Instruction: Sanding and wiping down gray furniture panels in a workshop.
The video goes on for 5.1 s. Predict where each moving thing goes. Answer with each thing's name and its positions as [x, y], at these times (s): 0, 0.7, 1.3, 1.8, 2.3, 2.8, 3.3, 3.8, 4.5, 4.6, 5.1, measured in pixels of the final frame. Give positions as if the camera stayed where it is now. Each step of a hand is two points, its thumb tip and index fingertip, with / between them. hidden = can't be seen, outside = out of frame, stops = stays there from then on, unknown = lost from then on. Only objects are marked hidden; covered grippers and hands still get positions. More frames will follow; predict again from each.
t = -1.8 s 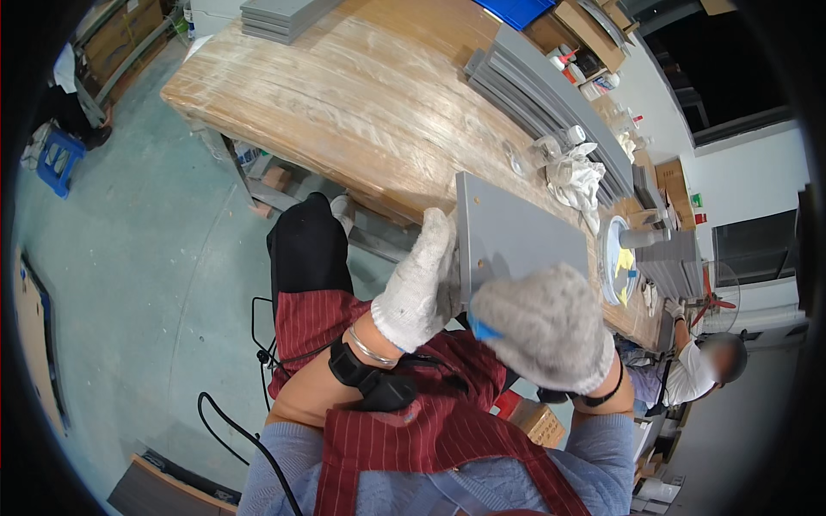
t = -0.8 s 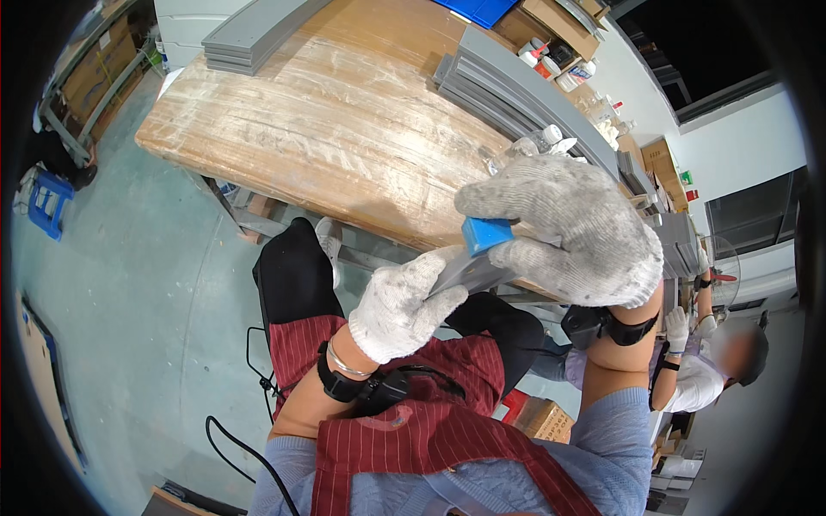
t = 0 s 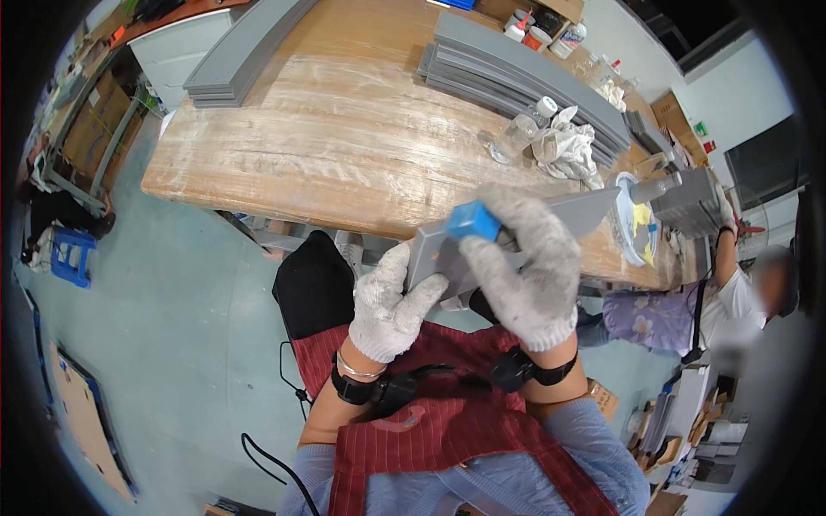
long gray furniture panel: [561, 219] [498, 243] [505, 244] [493, 242] [489, 245] [532, 227] [468, 233] [462, 216] [435, 216] [435, 216] [442, 203]
blue sanding block: [474, 223] [530, 202] [535, 199] [527, 209] [526, 212] [467, 224] [566, 191] [565, 186] [613, 195] [614, 194] [597, 199]
left hand: [442, 280]/[430, 239] [445, 270]/[431, 223] [454, 271]/[436, 221] [459, 269]/[440, 215] [443, 267]/[418, 219] [402, 281]/[384, 229] [357, 267]/[324, 215] [336, 247]/[299, 198] [250, 199]/[237, 209] [251, 199]/[238, 210] [285, 202]/[275, 200]
right hand: [473, 242]/[487, 196] [534, 213]/[544, 182] [543, 213]/[553, 181] [543, 221]/[534, 190] [535, 225]/[525, 192] [469, 232]/[481, 206] [556, 196]/[566, 180] [564, 191]/[568, 177] [616, 195]/[612, 190] [617, 194]/[613, 189] [601, 199]/[595, 194]

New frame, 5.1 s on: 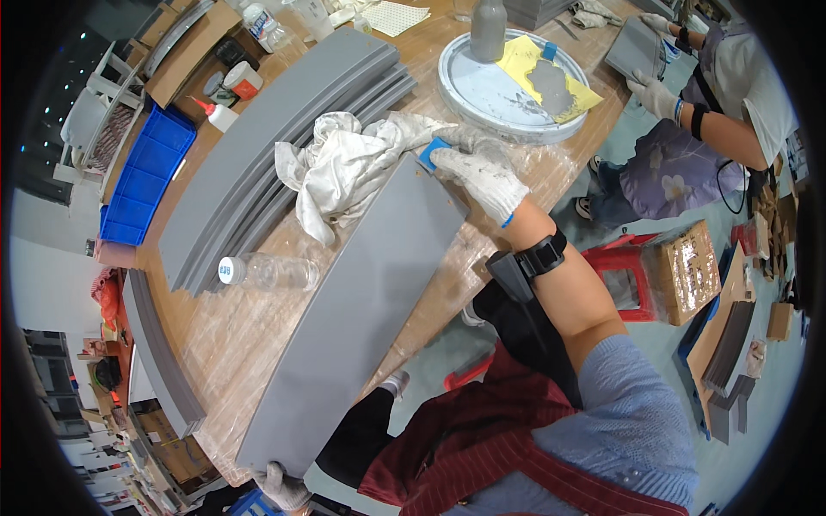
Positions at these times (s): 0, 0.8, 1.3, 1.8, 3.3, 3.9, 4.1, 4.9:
long gray furniture panel: [354, 307] [351, 312] [347, 310] [357, 309] [345, 348] [334, 445] [341, 461] [344, 474]
blue sanding block: [435, 155] [478, 183] [470, 183] [464, 191] [387, 372] [364, 496] outside outside
left hand: [269, 465]/[269, 457] [275, 445]/[280, 432] [276, 440]/[290, 435] [277, 438]/[289, 431] [282, 458]/[281, 437] [295, 487]/[293, 462] [302, 493]/[299, 465] [313, 497]/[301, 462]
right hand: [434, 156]/[432, 145] [478, 186]/[481, 184] [470, 185]/[473, 177] [460, 204]/[469, 179] [388, 386]/[384, 363] [375, 495]/[351, 493] outside outside

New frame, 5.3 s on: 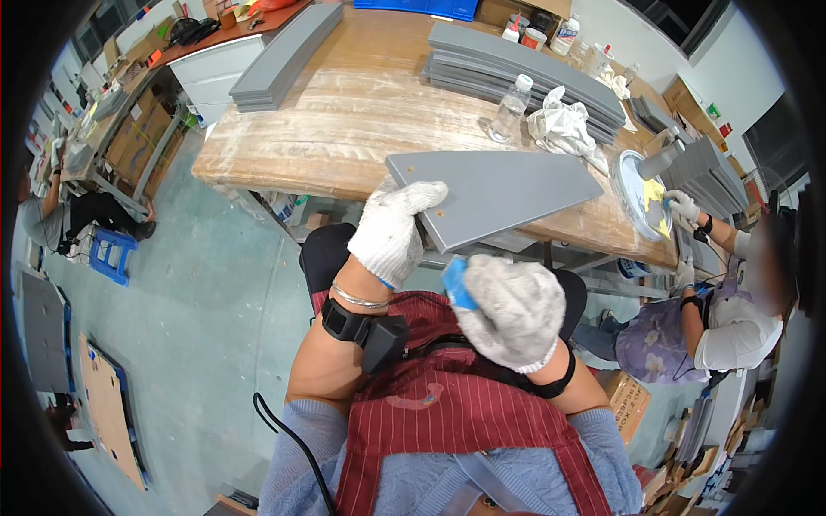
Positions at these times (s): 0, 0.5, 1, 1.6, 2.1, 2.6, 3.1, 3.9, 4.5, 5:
long gray furniture panel: [503, 190] [518, 175] [490, 199] [498, 185] [466, 184] [482, 203] [479, 138] [471, 184] [498, 173] [504, 170]
blue sanding block: [458, 283] [602, 239] [545, 219] [383, 188] [388, 247] [461, 246] [517, 248] [530, 223] [385, 174] [426, 168]
left hand: [437, 187]/[438, 167] [443, 225]/[456, 174] [404, 219]/[399, 165] [421, 241]/[410, 197] [407, 223]/[404, 189] [397, 221]/[403, 206] [385, 194]/[376, 163] [379, 216]/[376, 190] [410, 230]/[414, 211] [420, 220]/[424, 189]
right hand: [459, 301]/[462, 271] [585, 258]/[626, 224] [538, 236]/[553, 199] [388, 198]/[377, 173] [399, 255]/[374, 225] [463, 264]/[460, 227] [511, 270]/[520, 222] [525, 240]/[535, 203] [392, 188]/[391, 151] [436, 179]/[435, 151]

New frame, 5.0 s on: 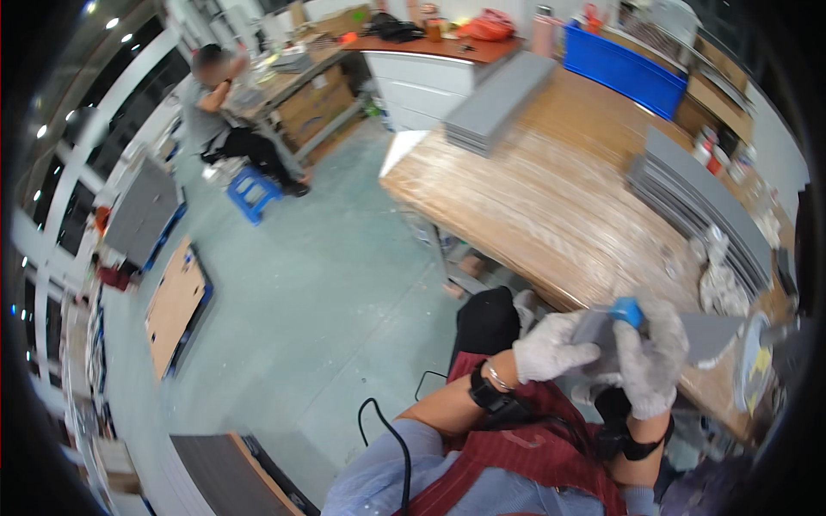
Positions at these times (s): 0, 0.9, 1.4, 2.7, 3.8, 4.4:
long gray furniture panel: [678, 335] [642, 329] [636, 314] [637, 288] [687, 314] [686, 345]
blue sanding block: [626, 311] [706, 316] [750, 325] [748, 363] [682, 372] [634, 420]
left hand: [599, 351]/[610, 319] [555, 333]/[553, 295] [536, 290]/[530, 262] [511, 258]/[516, 254] [599, 305]/[600, 294] [629, 331]/[634, 315]
right hand: [629, 324]/[640, 300] [692, 320]/[706, 303] [745, 327]/[750, 324] [743, 365]/[747, 363] [659, 377]/[684, 362] [614, 419]/[633, 405]

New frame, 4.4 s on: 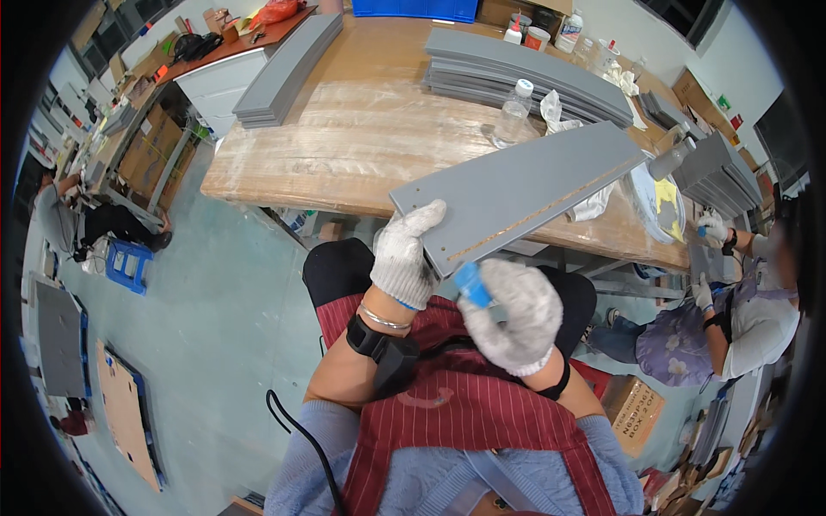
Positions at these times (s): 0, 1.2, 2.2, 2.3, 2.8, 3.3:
long gray furniture panel: [523, 191] [479, 192] [429, 248] [435, 241] [458, 200] [469, 203]
blue sanding block: [472, 284] [666, 218] stops
white wiping rag: [587, 200] [587, 200] [587, 200] [597, 181] [482, 236] [511, 226]
left hand: [435, 203]/[445, 190] [345, 204]/[354, 199] [291, 283]/[292, 266] [308, 272]/[313, 254] [376, 210]/[388, 200] [389, 206]/[396, 196]
right hand: [463, 296]/[471, 271] [659, 222]/[666, 218] [584, 193]/[597, 178] [597, 196]/[609, 182] [493, 265]/[475, 225] [508, 228]/[504, 201]

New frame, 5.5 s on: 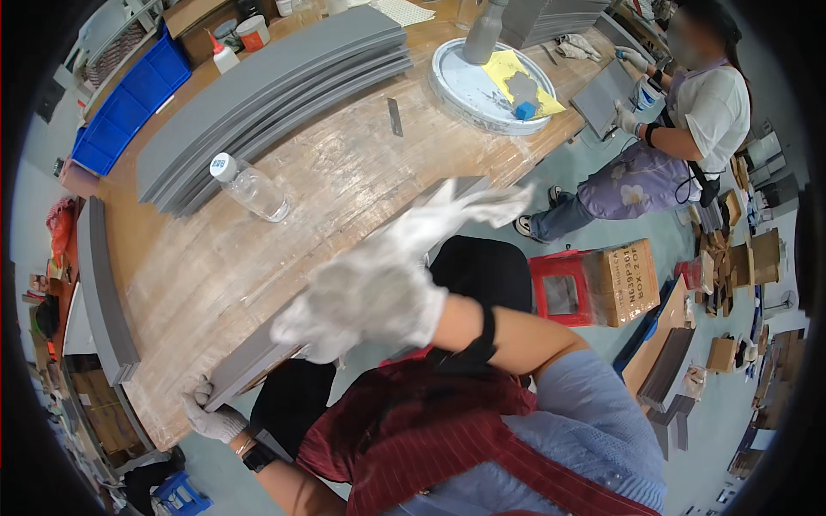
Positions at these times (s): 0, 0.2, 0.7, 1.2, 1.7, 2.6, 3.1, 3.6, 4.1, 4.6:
long gray furniture panel: [303, 316] [344, 282] [323, 295] [230, 361] [139, 428] [229, 216] [311, 324] [237, 390] [242, 420] [209, 406]
white wiping rag: [374, 277] [490, 189] [462, 208] [408, 300] [136, 413] [329, 357] [520, 148] [482, 226] [340, 187] [340, 187]
left hand: [181, 394]/[201, 398] [181, 396]/[201, 403] [197, 414]/[198, 396] [223, 406]/[212, 377] [247, 414]/[216, 401] [192, 351]/[192, 331] [261, 371]/[245, 378] [215, 429]/[191, 437] [221, 435]/[198, 447] [193, 431]/[173, 441]
right hand: [332, 327]/[308, 300] [494, 183]/[492, 165] [459, 218]/[447, 212] [397, 340]/[379, 306] [191, 448]/[152, 409] [312, 363]/[302, 328] [492, 186]/[434, 153] [481, 220]/[444, 193] [353, 124]/[334, 62] [337, 215]/[300, 177]

